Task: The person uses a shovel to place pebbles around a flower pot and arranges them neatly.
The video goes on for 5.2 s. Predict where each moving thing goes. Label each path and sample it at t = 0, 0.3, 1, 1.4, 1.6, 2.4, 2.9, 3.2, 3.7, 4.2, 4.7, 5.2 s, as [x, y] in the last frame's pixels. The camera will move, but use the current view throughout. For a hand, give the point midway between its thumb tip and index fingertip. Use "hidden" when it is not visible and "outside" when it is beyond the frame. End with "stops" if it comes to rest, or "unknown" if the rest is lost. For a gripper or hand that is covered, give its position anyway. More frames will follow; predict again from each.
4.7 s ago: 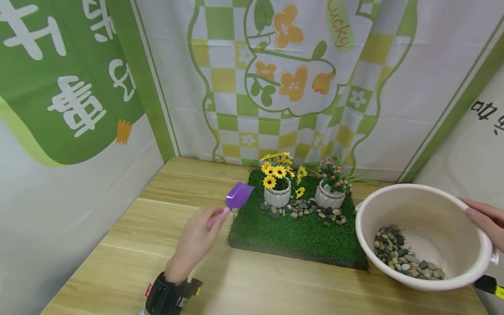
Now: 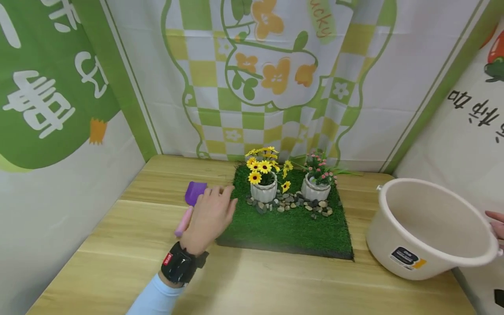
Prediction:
cream plastic bucket: [429, 230] [429, 230] [429, 230] [429, 230] [429, 230] [430, 229] [431, 228] [432, 229] [428, 225] [416, 204] [405, 194] [404, 195]
left hand: [229, 193] [277, 192] [343, 203] [359, 204] [360, 208] [384, 210] [389, 223] [387, 222] [383, 218] [374, 194] [370, 188] [367, 188]

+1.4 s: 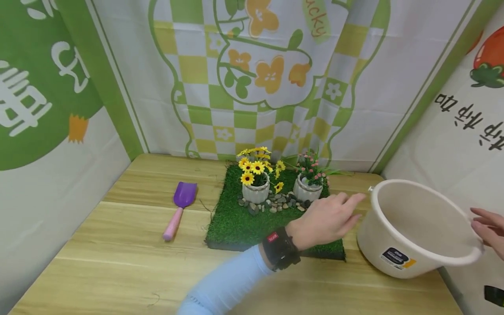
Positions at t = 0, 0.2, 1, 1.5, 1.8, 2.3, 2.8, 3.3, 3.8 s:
cream plastic bucket: [417, 228] [417, 228] [419, 228] [421, 228] [421, 229] [417, 225] [406, 205] [396, 195] [394, 196]
left hand: [352, 206] [354, 210] [377, 211] [381, 224] [379, 223] [375, 220] [366, 195] [362, 189] [359, 189]

